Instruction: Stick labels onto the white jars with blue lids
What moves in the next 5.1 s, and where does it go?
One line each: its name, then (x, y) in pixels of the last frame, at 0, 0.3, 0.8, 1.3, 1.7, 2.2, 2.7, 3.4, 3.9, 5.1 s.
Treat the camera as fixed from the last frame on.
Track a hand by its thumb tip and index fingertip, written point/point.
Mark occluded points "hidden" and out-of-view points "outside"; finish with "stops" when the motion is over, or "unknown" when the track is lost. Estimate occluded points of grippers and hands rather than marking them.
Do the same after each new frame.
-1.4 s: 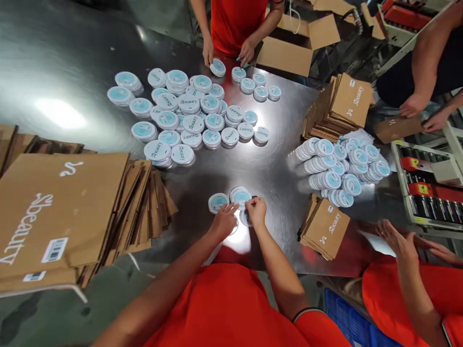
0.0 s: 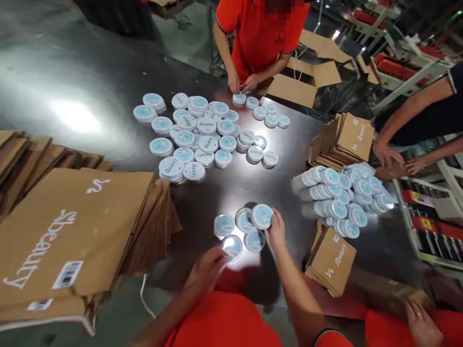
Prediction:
strip of barcode labels: (218, 270) (209, 280) (205, 288) (220, 271) (216, 277) (213, 282) (215, 283) (238, 243) (213, 292) (238, 258)
white jar with blue lid: (263, 216) (253, 223) (247, 220) (247, 220) (247, 220) (247, 220) (247, 220) hidden hidden hidden
white jar with blue lid: hidden hidden hidden hidden hidden hidden hidden (255, 165) (258, 227) (249, 223)
left hand: (224, 258)/(228, 262) (211, 269)/(217, 269) (204, 288)/(211, 286) (224, 273)/(219, 280) (237, 243)/(239, 247) (237, 240)/(240, 242) (238, 244)/(241, 247) (233, 242)/(240, 241) (217, 269)/(224, 263) (239, 258)/(234, 268)
right hand: (271, 213)/(268, 208) (263, 225)/(261, 218) (249, 237)/(248, 229) (230, 269)/(227, 270) (257, 221)/(256, 226) (251, 222)/(252, 224) (258, 215)/(258, 219) (257, 169)/(258, 165) (260, 218)/(255, 211) (258, 239)/(255, 240)

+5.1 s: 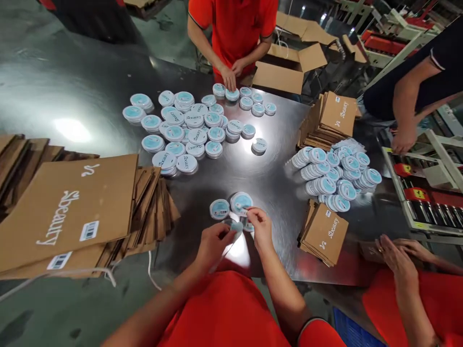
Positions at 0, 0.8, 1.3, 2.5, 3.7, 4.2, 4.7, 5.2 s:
strip of barcode labels: (231, 231) (208, 261) (208, 264) (216, 234) (216, 249) (228, 245) (212, 266) (211, 267)
white jar with blue lid: (259, 146) (259, 146) (259, 146) (256, 161) (243, 203) stops
left hand: (232, 230)/(228, 240) (231, 226)/(232, 227) (231, 225)/(233, 227) (208, 224)/(221, 220) (221, 249)/(222, 237) (231, 241)/(227, 253) (236, 226)/(236, 228) (236, 224)/(235, 226)
right hand: (248, 213)/(247, 215) (248, 208)/(246, 211) (245, 207)/(249, 211) (261, 155)/(256, 156) (244, 224)/(244, 218) (243, 234)/(242, 237) (250, 206)/(249, 211) (246, 207)/(250, 210)

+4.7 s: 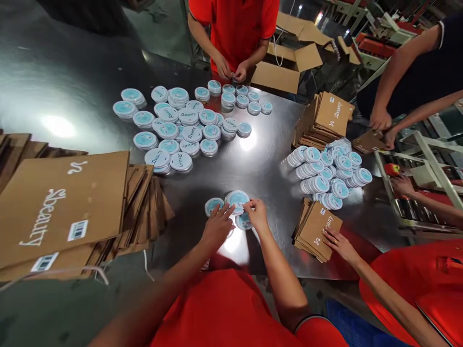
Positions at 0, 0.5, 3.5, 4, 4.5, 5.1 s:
strip of barcode labels: (206, 264) (206, 265) (183, 261) (185, 263) (182, 259) (176, 279)
white jar with blue lid: hidden hidden (186, 163) (209, 173) (233, 203) (231, 204)
left hand: (231, 223)/(231, 226) (231, 222)/(230, 224) (192, 250)/(193, 260) (192, 253)/(197, 255) (184, 243)/(190, 239) (177, 269)/(183, 268)
right hand: (245, 204)/(244, 209) (241, 205)/(245, 208) (240, 186)/(238, 171) (210, 180)/(211, 169) (243, 195)/(245, 194) (185, 254)/(179, 254)

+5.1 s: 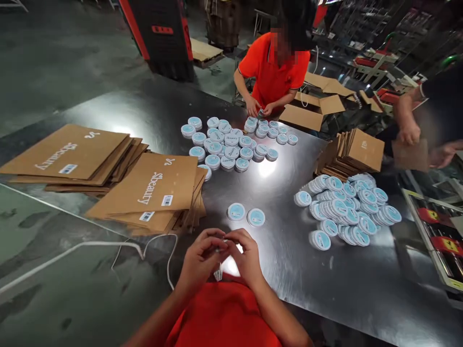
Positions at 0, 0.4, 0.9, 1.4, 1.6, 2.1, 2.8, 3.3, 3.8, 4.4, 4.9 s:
strip of barcode labels: (219, 258) (219, 261) (228, 243) (223, 269) (225, 268) (226, 268) (230, 260) (229, 248) (226, 247) (226, 248) (215, 260)
left hand: (222, 249)/(226, 251) (227, 248)/(227, 246) (235, 238)/(232, 245) (246, 241)/(250, 241) (246, 241)/(249, 242) (246, 241)/(250, 242) (241, 232)/(245, 231) (233, 234)/(231, 230) (234, 228)/(230, 235) (234, 223)/(230, 233) (231, 232)/(232, 233)
right hand: (227, 241)/(222, 240) (230, 249)/(229, 245) (256, 223)/(255, 228) (261, 219)/(262, 225) (261, 221)/(261, 224) (260, 220)/(260, 224) (259, 220)/(260, 223) (233, 233)/(232, 233) (235, 223)/(235, 224) (243, 216)/(241, 218) (241, 214)/(241, 218)

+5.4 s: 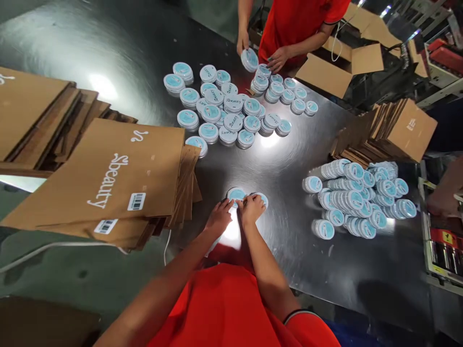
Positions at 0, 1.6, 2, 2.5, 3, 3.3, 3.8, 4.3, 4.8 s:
strip of barcode labels: (213, 248) (207, 232) (219, 239) (210, 243) (206, 250) (218, 247) (234, 242) (224, 260) (227, 257)
white jar with blue lid: hidden (221, 163) (224, 199) stops
white jar with blue lid: hidden (237, 152) (244, 194) stops
white jar with blue lid: hidden (254, 162) (258, 213) (260, 205) (263, 202) (266, 205) stops
left hand: (229, 217)/(231, 218) (212, 229)/(218, 229) (225, 237)/(226, 230) (214, 245)/(215, 240) (210, 250)/(213, 251) (221, 256)/(218, 248) (236, 245)/(232, 249) (253, 229)/(254, 231) (252, 226)/(255, 227)
right hand: (241, 198)/(247, 200) (217, 174)/(220, 157) (228, 205)/(243, 192) (261, 204)/(258, 198) (261, 205)/(263, 193) (236, 240)/(233, 229) (238, 246)/(237, 249) (273, 208)/(271, 209) (269, 208)/(267, 209)

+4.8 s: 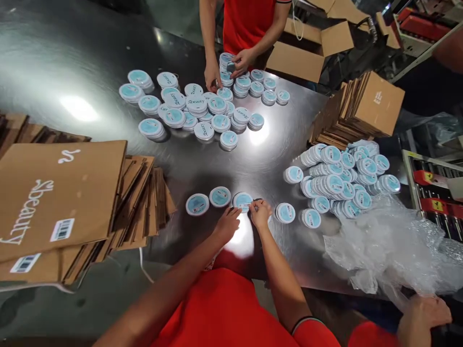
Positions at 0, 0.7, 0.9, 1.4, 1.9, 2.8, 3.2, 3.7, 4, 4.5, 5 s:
strip of barcode labels: (211, 262) (212, 262) (213, 258) (198, 259) (195, 259) (197, 255) (199, 256) (197, 256) (198, 256) (198, 255) (189, 261)
left hand: (236, 225)/(239, 226) (235, 226)/(239, 228) (235, 221)/(239, 224) (208, 232)/(213, 231) (206, 234)/(203, 239) (216, 219)/(220, 220) (217, 220)/(222, 220) (215, 218)/(221, 217) (214, 220)/(222, 219) (215, 220)/(222, 219) (205, 220)/(212, 219)
right hand: (251, 205)/(250, 206) (249, 202)/(255, 204) (257, 202)/(255, 204) (209, 227)/(211, 223) (208, 233)/(209, 232) (223, 198)/(222, 181) (235, 191)/(238, 186) (228, 201)/(227, 204) (228, 200)/(227, 203) (226, 197)/(231, 200) (218, 206)/(217, 206)

